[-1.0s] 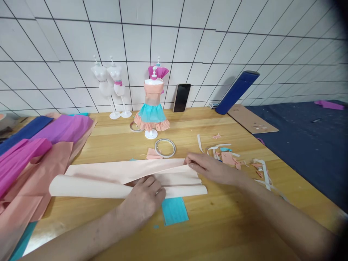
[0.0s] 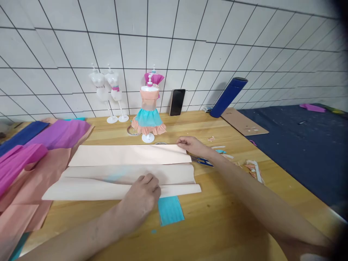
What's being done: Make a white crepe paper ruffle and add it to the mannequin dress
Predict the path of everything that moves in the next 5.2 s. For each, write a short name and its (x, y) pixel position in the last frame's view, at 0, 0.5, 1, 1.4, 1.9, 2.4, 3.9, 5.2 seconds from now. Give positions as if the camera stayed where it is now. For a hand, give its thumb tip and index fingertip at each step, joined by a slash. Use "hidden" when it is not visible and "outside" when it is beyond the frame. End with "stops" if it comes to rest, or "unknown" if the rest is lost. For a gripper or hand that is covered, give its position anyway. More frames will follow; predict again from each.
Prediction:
blue thread snips: (202, 161) (202, 161) (202, 161) (202, 161) (202, 161) (200, 157) (201, 211) (196, 210)
right hand: (176, 147)/(174, 142) (189, 169)/(182, 169) (190, 184)/(183, 184) (194, 180)/(186, 176) (195, 186)/(187, 183) (211, 161)/(201, 154) (194, 202)/(192, 208) (190, 198)/(188, 206)

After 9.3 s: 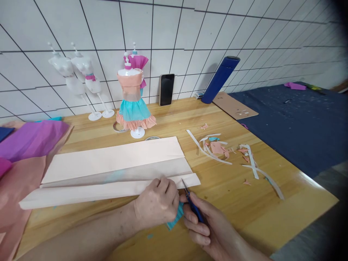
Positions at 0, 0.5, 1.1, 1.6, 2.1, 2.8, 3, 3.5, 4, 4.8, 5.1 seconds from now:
blue thread snips: (193, 205) (193, 205) (193, 205) (193, 207) (192, 205) (192, 202) (191, 201) (191, 198) (191, 198) (193, 199) (191, 197)
right hand: (190, 194)/(184, 202) (189, 193)/(185, 201) (191, 193)/(185, 202) (191, 195)/(186, 204) (191, 195)/(186, 203) (189, 190)/(186, 200) (188, 189)/(185, 198) (189, 188)/(185, 198) (189, 188)/(185, 198) (191, 190)/(186, 199) (189, 186)/(185, 195)

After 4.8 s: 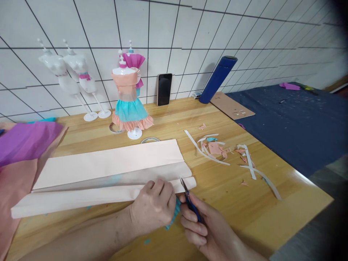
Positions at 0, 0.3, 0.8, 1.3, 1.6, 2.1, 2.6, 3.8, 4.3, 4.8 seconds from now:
blue thread snips: (191, 203) (189, 200) (189, 195) (188, 194) (188, 195) (189, 192) (188, 189) (202, 199) (207, 166) (201, 170)
left hand: (171, 195)/(171, 195) (172, 196)/(172, 195) (172, 197)/(173, 191) (173, 198)/(174, 192) (173, 197)/(174, 191) (173, 196)/(174, 189) (173, 200)/(174, 190) (169, 196)/(171, 191) (167, 195)/(165, 199) (169, 208)/(167, 214)
right hand: (189, 194)/(184, 202) (187, 190)/(183, 199) (184, 185)/(188, 203) (185, 184)/(188, 202) (185, 184)/(188, 203) (182, 178)/(190, 197) (180, 174)/(183, 191) (199, 189)/(192, 197) (206, 169)/(208, 173) (195, 176)/(194, 174)

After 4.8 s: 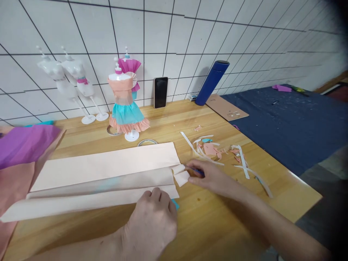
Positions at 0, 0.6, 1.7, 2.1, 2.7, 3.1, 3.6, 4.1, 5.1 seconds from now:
blue thread snips: (196, 171) (196, 183) (188, 166) (185, 166) (185, 167) (184, 166) (181, 167) (183, 167) (178, 168)
left hand: (164, 209)/(162, 214) (178, 190)/(179, 188) (181, 192)/(183, 192) (181, 193)/(183, 193) (181, 193)/(182, 194) (182, 194)/(184, 194) (181, 194)/(183, 194) (181, 194)/(183, 193) (182, 195)/(184, 191)
right hand: (190, 177)/(190, 175) (188, 187)/(199, 190) (187, 164)/(199, 175) (183, 164)/(193, 174) (184, 165)/(194, 175) (180, 165)/(190, 176) (180, 166)/(190, 175) (180, 165)/(191, 177) (180, 165)/(190, 170)

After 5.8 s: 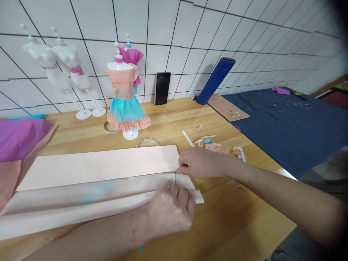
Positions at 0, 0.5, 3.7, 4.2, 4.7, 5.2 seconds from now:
large white crepe paper sheet: (99, 186) (99, 185) outside stops
blue thread snips: (177, 172) (177, 172) (201, 178) (166, 167) (173, 159) (179, 160)
small white crepe paper piece: hidden hidden (185, 184) (148, 174) (167, 224) (144, 222)
left hand: (184, 201)/(186, 197) (184, 201)/(186, 196) (47, 206)/(55, 198) (152, 180)/(149, 181) (156, 228)/(157, 238) (110, 178)/(119, 176)
right hand: (179, 169)/(188, 173) (178, 168)/(187, 174) (186, 184)/(189, 184) (156, 172)/(158, 172) (172, 160)/(169, 156) (144, 171)/(137, 172)

